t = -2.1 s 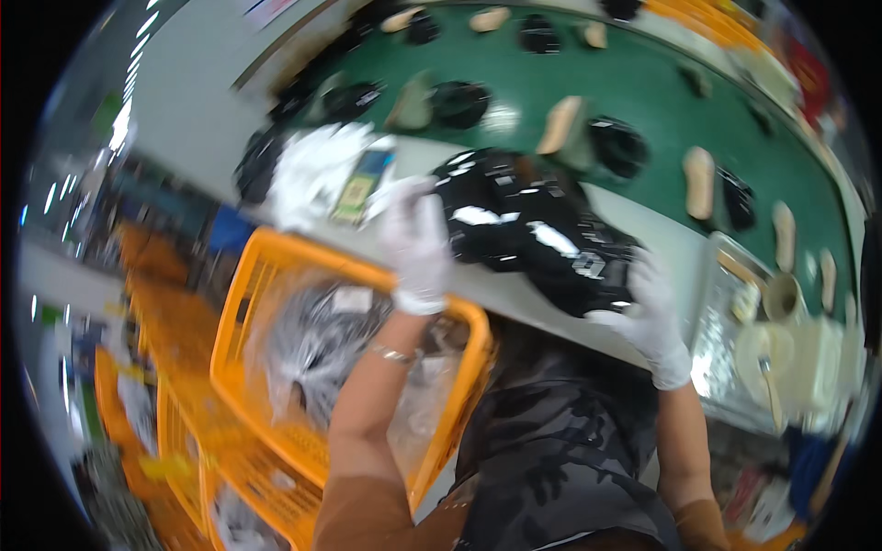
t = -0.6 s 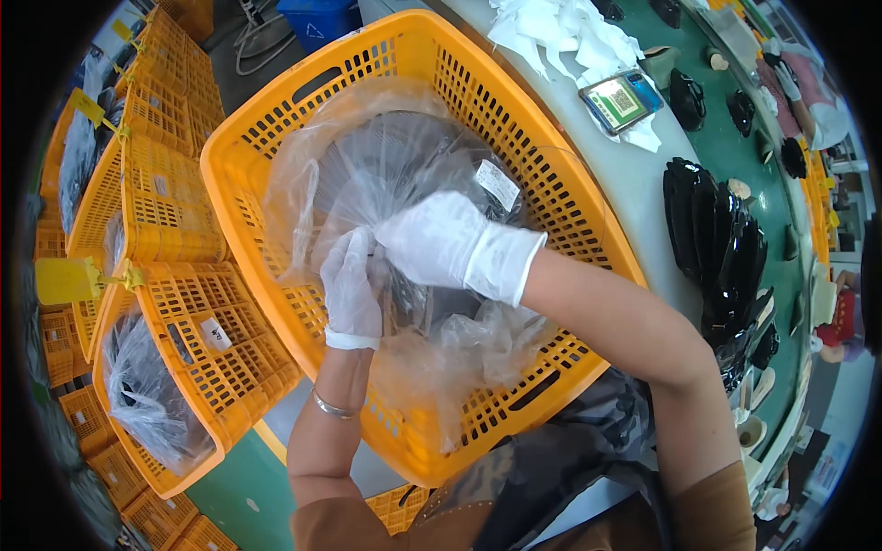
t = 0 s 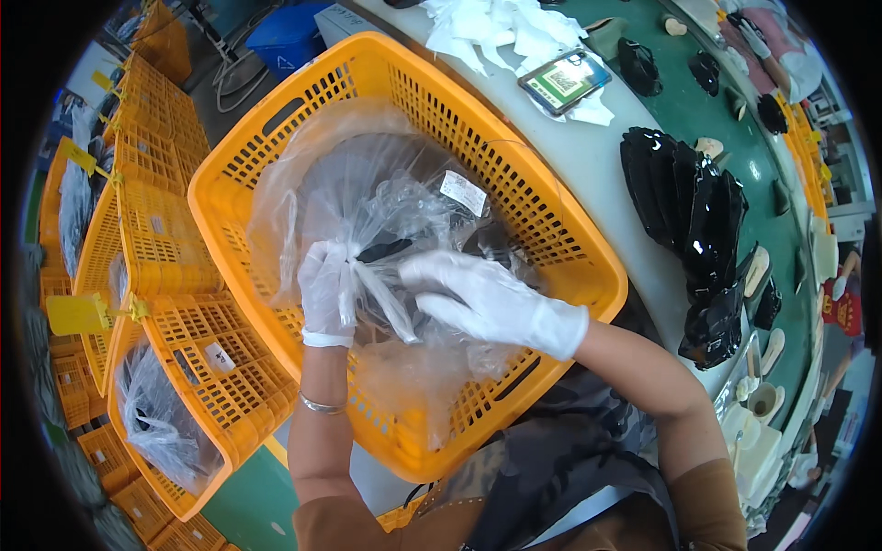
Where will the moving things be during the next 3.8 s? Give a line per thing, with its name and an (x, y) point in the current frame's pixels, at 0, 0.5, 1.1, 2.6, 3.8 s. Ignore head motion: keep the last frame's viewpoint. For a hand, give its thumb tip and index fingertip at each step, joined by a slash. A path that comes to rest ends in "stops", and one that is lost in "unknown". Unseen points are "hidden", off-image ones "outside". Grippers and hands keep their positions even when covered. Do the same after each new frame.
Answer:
clear plastic bag of shoe uppers: (372, 220) (407, 254) (390, 251) stops
stack of glossy black shoe uppers: (682, 207) (682, 207) (682, 207) (704, 250) (701, 240)
glossy black shoe upper with mesh lining: (714, 275) (714, 275) (714, 275) (765, 389) (724, 382)
left hand: (344, 247)/(345, 255) (238, 265)/(208, 249) (596, 291)/(612, 255) (725, 214)/(739, 214) (713, 383)/(720, 366)
right hand: (427, 304)/(416, 273) (576, 419)/(571, 394) (687, 410)/(730, 397) (731, 432)/(721, 410) (732, 461)/(740, 457)

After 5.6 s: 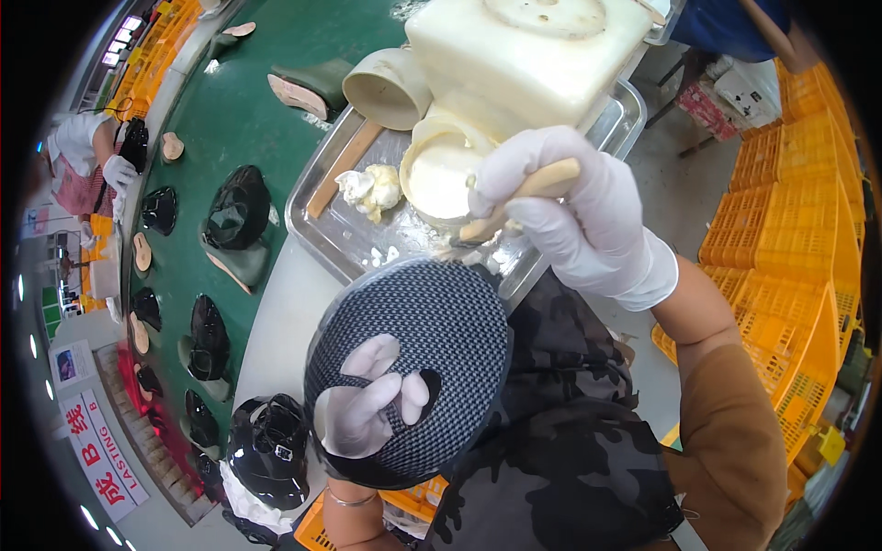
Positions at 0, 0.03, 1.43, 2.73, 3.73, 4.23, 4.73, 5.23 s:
glossy black shoe upper with mesh lining: (407, 369) (409, 368) (338, 345) (375, 410) (276, 64) (291, 99) stops
wooden-handled glue brush: (507, 207) (516, 207) (486, 274) (481, 292) (468, 8) (423, 6) (451, 84) (449, 80)
left hand: (401, 387)/(396, 358) (398, 387)/(394, 357) (363, 369)/(305, 351) (339, 399)/(356, 332) (278, 76)/(266, 67) (266, 84)/(252, 75) (218, 454)/(206, 442) (291, 409)/(273, 402)
right hand: (504, 208)/(493, 175) (512, 206)/(502, 172) (509, 225)/(493, 203) (493, 256)/(494, 223) (463, 41)/(452, 24) (443, 45)/(432, 25) outside outside

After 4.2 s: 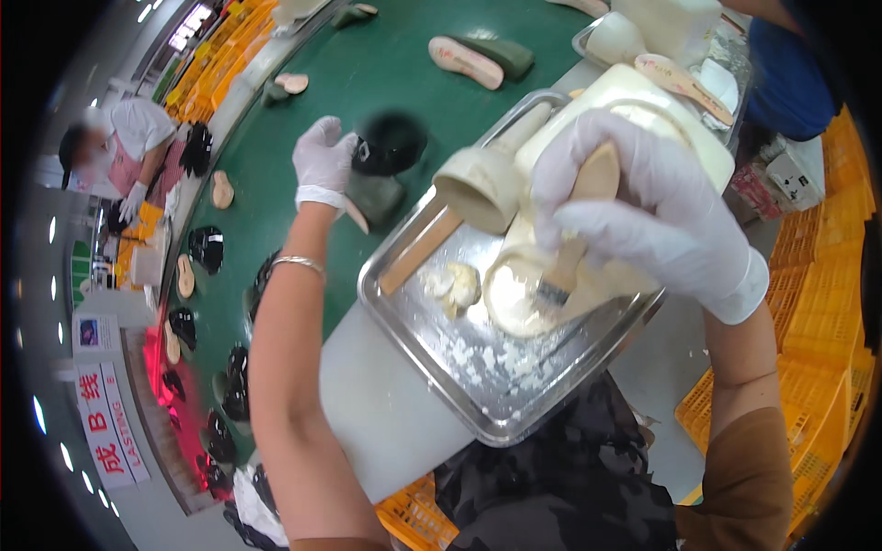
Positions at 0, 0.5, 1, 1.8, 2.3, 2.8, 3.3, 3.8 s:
glossy black shoe upper with mesh lining: (302, 485) (302, 485) (302, 468) (363, 448) (467, 462) (479, 466) (471, 449) (430, 427)
wooden-handled glue brush: (576, 227) (598, 227) (595, 222) (571, 332) (529, 435) (546, 433) (569, 390) (589, 393)
left hand: (350, 134)/(337, 120) (252, 472)/(241, 459) (330, 446)/(315, 437) (358, 463)/(339, 428) (433, 456)/(449, 426) (437, 461)/(473, 423) (432, 452)/(452, 414) (404, 445)/(403, 402)
right hand: (568, 228)/(561, 197) (609, 155)/(585, 141) (612, 152)/(592, 135) (599, 322)/(587, 306) (493, 458)/(471, 428) (531, 424)/(503, 411) (565, 392)/(560, 362) (619, 385)/(603, 354)

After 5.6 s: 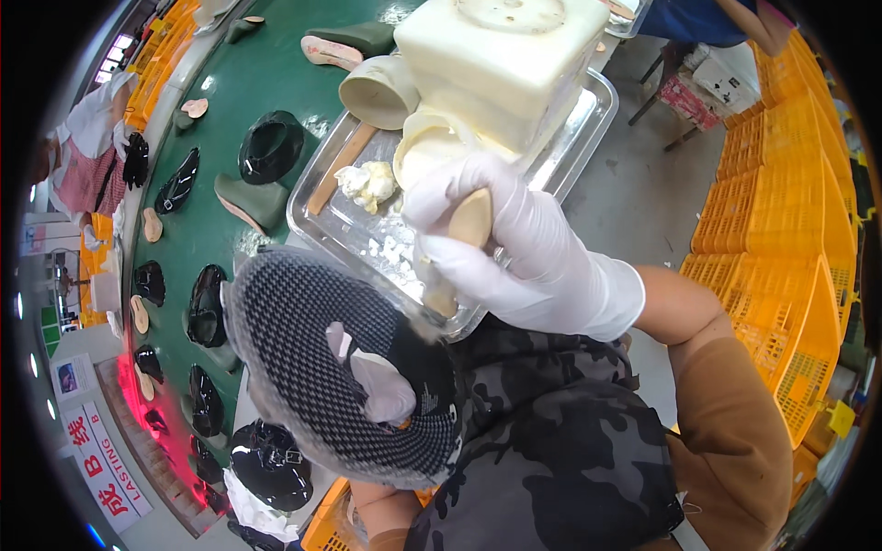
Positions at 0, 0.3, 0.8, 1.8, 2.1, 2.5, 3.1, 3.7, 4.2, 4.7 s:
glossy black shoe upper with mesh lining: (345, 369) (329, 378) (222, 350) (335, 452) (344, 456) (350, 455) (338, 441) (247, 290) (257, 42) (309, 35)
wooden-handled glue brush: (452, 262) (502, 294) (468, 295) (386, 297) (399, 334) (435, 342) (398, 307) (408, 80) (416, 82) (430, 109)
left hand: (342, 357)/(263, 319) (325, 367)/(250, 330) (290, 376)/(240, 335) (370, 370)/(291, 344) (370, 374)/(301, 345) (366, 387)/(308, 351) (357, 399)/(313, 359) (262, 330)/(265, 299) (247, 77)/(253, 80) (319, 38)/(313, 40)
right hand: (431, 246)/(434, 205) (472, 297)/(453, 267) (421, 348)/(376, 341) (335, 326)/(345, 290) (370, 353)/(365, 310) (410, 343)/(403, 306) (384, 308)/(387, 272) (380, 59)/(385, 60) (398, 91)/(394, 72) (427, 137)/(406, 109)

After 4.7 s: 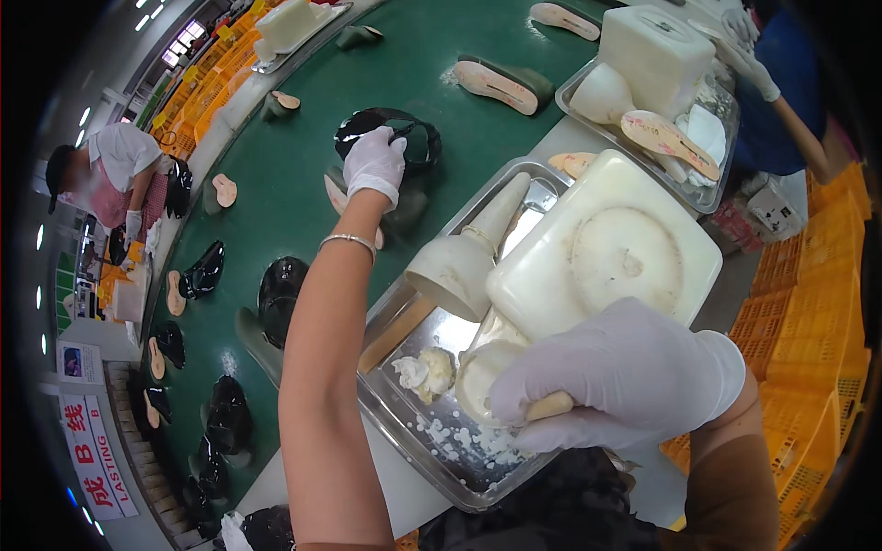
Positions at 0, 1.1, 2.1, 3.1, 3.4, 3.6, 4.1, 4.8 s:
glossy black shoe upper with mesh lining: (389, 141) (352, 280) stops
wooden-handled glue brush: (537, 409) (525, 392) (538, 361) (530, 388) (525, 385) (526, 392) (527, 383) (448, 465)
small white lump of dried glue: hidden (318, 396) (356, 452) (452, 480) (470, 493) (400, 391) (400, 371) (400, 371)
left hand: (398, 137)/(390, 135) (329, 403)/(330, 402) (365, 459)/(353, 448) (455, 488)/(452, 482) (469, 505)/(462, 496) (404, 411)/(389, 402) (364, 410)/(337, 385) (365, 464)/(344, 448)
right hand: (527, 436)/(515, 410) (530, 356)/(515, 338) (551, 329)/(528, 297) (516, 362)/(510, 327) (508, 355)/(502, 332) (503, 368)/(498, 345) (513, 356)/(506, 331) (450, 471)/(447, 461)

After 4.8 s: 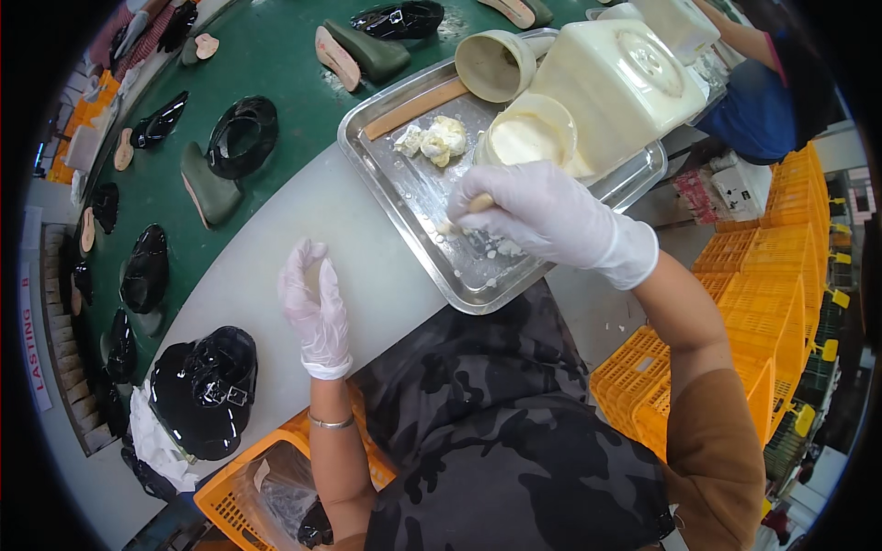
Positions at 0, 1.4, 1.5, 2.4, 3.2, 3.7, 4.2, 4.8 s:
glossy black shoe upper with mesh lining: (208, 388) (208, 388) (208, 388) (205, 383) (366, 296) (465, 387) (472, 340) (424, 310)
wooden-handled glue brush: (469, 211) (589, 142) (575, 138) (554, 161) (621, 155) (613, 268) (605, 201) (615, 174)
left hand: (327, 267)/(307, 243) (339, 345)/(313, 319) (334, 354)/(306, 330) (224, 366)/(208, 356) (380, 321)/(366, 293) (442, 336)/(458, 315) (474, 335)/(478, 329) (431, 323)/(401, 333)
right hand: (468, 220)/(468, 205) (621, 149)/(610, 134) (604, 149)/(594, 132) (556, 168)/(556, 150) (648, 138)/(636, 131) (581, 218)/(567, 158) (582, 222)/(597, 192) (620, 169)/(606, 151)

